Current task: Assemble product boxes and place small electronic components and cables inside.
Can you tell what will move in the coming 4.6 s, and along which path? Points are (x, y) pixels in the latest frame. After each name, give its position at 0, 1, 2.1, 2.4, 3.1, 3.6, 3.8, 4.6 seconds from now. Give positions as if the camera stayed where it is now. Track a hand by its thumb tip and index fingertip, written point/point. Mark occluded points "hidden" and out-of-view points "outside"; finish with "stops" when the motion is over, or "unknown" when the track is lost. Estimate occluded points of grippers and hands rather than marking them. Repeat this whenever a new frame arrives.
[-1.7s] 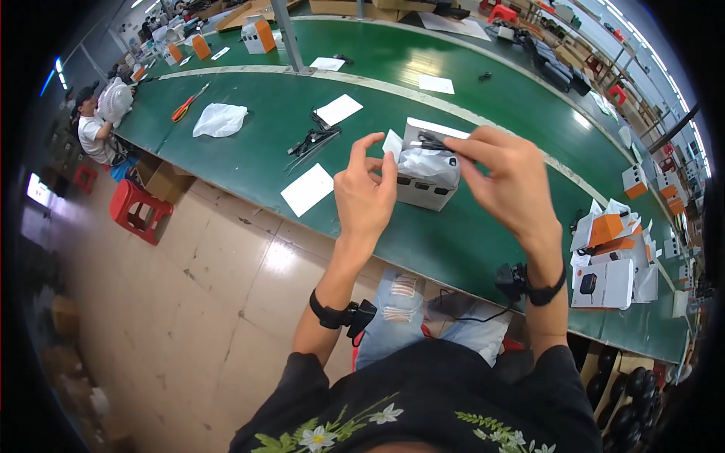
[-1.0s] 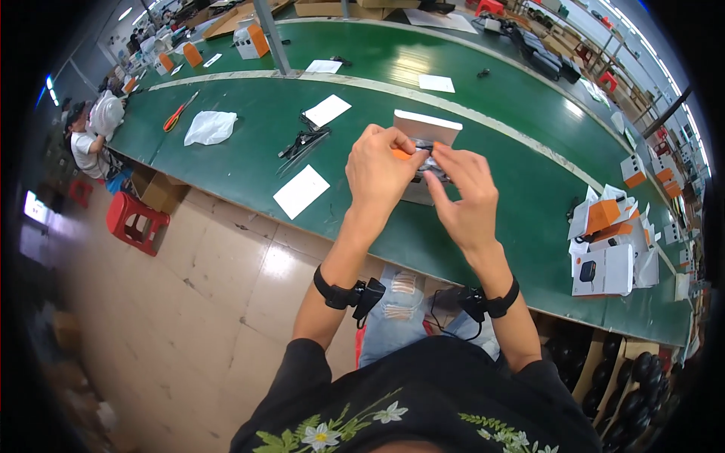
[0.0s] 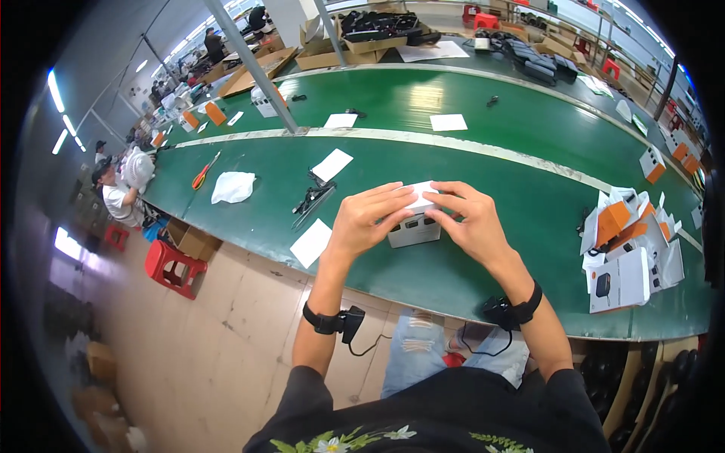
white and orange product box: (415, 217) (492, 150) (612, 144) stops
coiled black cable: (493, 101) (493, 101) (495, 112) (383, 189) (363, 218) (369, 213) (372, 211) (384, 202)
coiled black cable: (357, 113) (357, 113) (357, 113) (357, 113) (357, 113) (395, 124) (384, 136) (326, 207)
white paper leaflet: (341, 120) (341, 120) (341, 120) (341, 120) (379, 122) (378, 124) (385, 120) (306, 215)
left hand: (409, 214)/(416, 197) (474, 149)/(471, 127) (333, 193)/(324, 181) (376, 128)/(384, 104) (388, 129)/(393, 118) (398, 131)/(396, 120) (406, 127)/(401, 117) (325, 218)/(322, 190)
right hand: (434, 215)/(429, 193) (502, 148)/(518, 130) (500, 112)/(497, 106) (390, 195)/(385, 183) (371, 222)/(362, 205) (358, 221)/(355, 214) (359, 221)/(358, 208) (605, 300)/(635, 301)

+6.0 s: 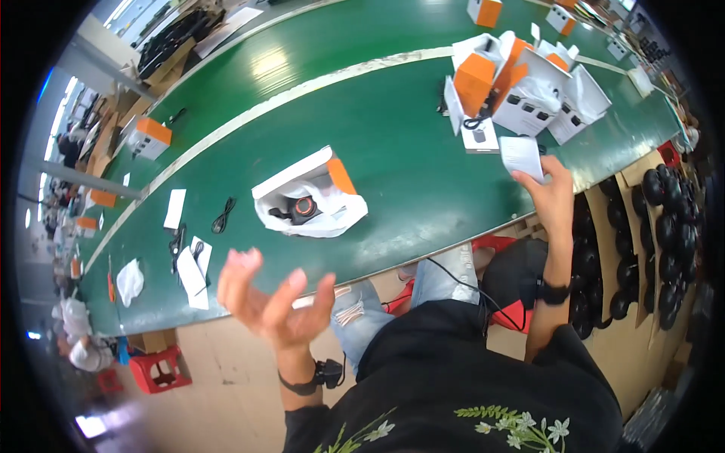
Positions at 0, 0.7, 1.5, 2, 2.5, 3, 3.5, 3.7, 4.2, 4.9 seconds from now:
white and orange product box: (308, 198) (308, 198) (315, 198) (312, 198) (318, 193) (315, 199) (318, 196) stops
white printed leaflet: (521, 156) (413, 232) (309, 179) (291, 179) hidden hidden hidden hidden hidden hidden
coiled black cable: (542, 148) (542, 148) (542, 148) (542, 148) (542, 148) (544, 156) (546, 162) (529, 160) (304, 178) (298, 184)
left hand: (331, 275)/(302, 271) (375, 253)/(359, 221) (305, 229)/(305, 206) (297, 238)/(305, 216) (299, 238)/(305, 219) (301, 222)/(301, 201) (318, 221)/(310, 206) (316, 219)/(315, 202) (302, 216)/(298, 192) (292, 215)/(264, 191)
right hand: (520, 177)/(527, 168) (455, 217)/(447, 177) (341, 186)/(323, 177) (319, 178)/(315, 172) (332, 180)/(333, 178) (505, 129)/(508, 128) (544, 156)/(556, 161) (525, 174)/(533, 162) (335, 178)/(327, 168) (350, 205)/(336, 184)

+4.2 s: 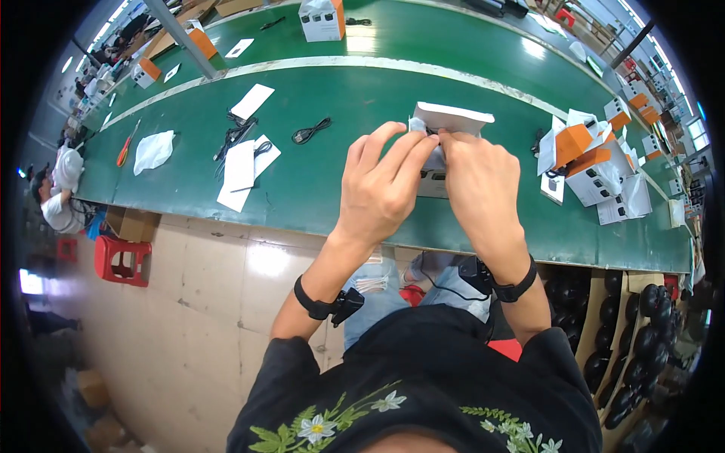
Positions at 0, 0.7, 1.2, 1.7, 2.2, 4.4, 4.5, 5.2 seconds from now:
white and orange product box: (442, 156) (435, 155) (436, 159) (443, 161) (534, 57) (555, 59) stops
white and orange product box: (322, 19) (322, 19) (322, 19) (322, 19) (322, 19) (365, 113) (365, 114) (356, 119)
white printed leaflet: hidden hidden hidden hidden (328, 16) (415, 85) (407, 83) (347, 81)
left hand: (412, 165)/(430, 142) (417, 158)/(418, 122) (421, 178)/(448, 154) (429, 175)/(455, 152) (385, 207)/(393, 161) (348, 84)/(325, 51) (347, 88)/(320, 53) (330, 92)/(305, 60)
right hand: (456, 150)/(449, 140) (456, 179)/(456, 155) (476, 178)/(483, 154) (453, 181)/(460, 133) (515, 44)/(541, 39) (435, 93)/(428, 77) (425, 86)/(416, 72) (383, 82)/(382, 82)

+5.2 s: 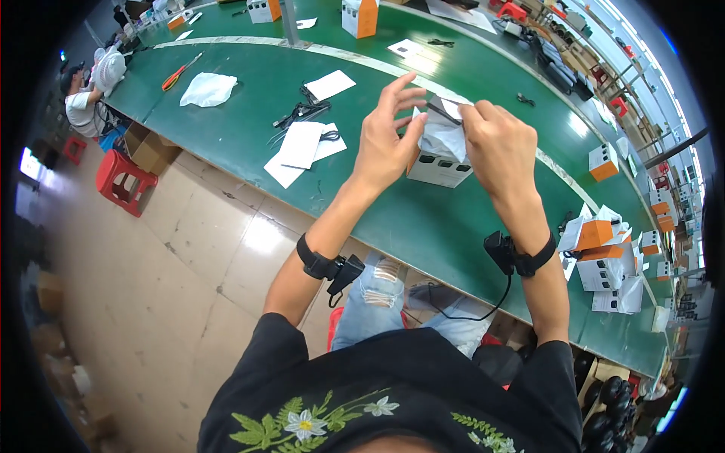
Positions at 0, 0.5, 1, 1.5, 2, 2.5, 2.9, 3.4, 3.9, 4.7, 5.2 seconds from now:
white and orange product box: (441, 149) (447, 148) (447, 147) (443, 143) (454, 149) (459, 139) (456, 151) (456, 151) (452, 152) (461, 153) (589, 153)
coiled black cable: (524, 100) (524, 100) (524, 100) (529, 112) (533, 124) (536, 136) (451, 125) hidden hidden hidden hidden
left hand: (426, 114)/(417, 74) (431, 145)/(443, 131) (428, 153)/(439, 137) (422, 167)/(436, 150) (446, 193)/(451, 154) (472, 180)/(471, 140) (435, 136)/(441, 120) (417, 136)/(429, 127) (433, 144)/(441, 110) (431, 163)/(455, 146) (429, 227)/(464, 183)
right hand: (475, 127)/(475, 127) (462, 127)/(460, 126) (454, 132)/(456, 133) (532, 87)/(529, 87) (559, 118)/(565, 116) (543, 139)/(551, 99) (476, 143)/(505, 121) (463, 151)/(468, 141) (461, 159)/(462, 150) (455, 176)/(465, 143) (595, 143)/(612, 152)

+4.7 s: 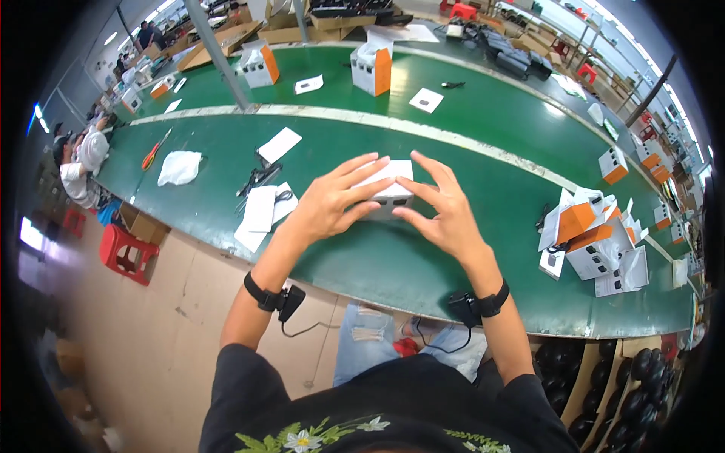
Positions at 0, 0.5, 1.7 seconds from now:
white and orange product box: (387, 190) (561, 133) (550, 120)
white and orange product box: (372, 66) (372, 66) (409, 189)
left hand: (377, 203)/(394, 180) (390, 263)/(410, 214) (407, 232)/(384, 168)
right hand: (402, 208)/(402, 174) (562, 121)/(583, 125) (464, 105)/(477, 87)

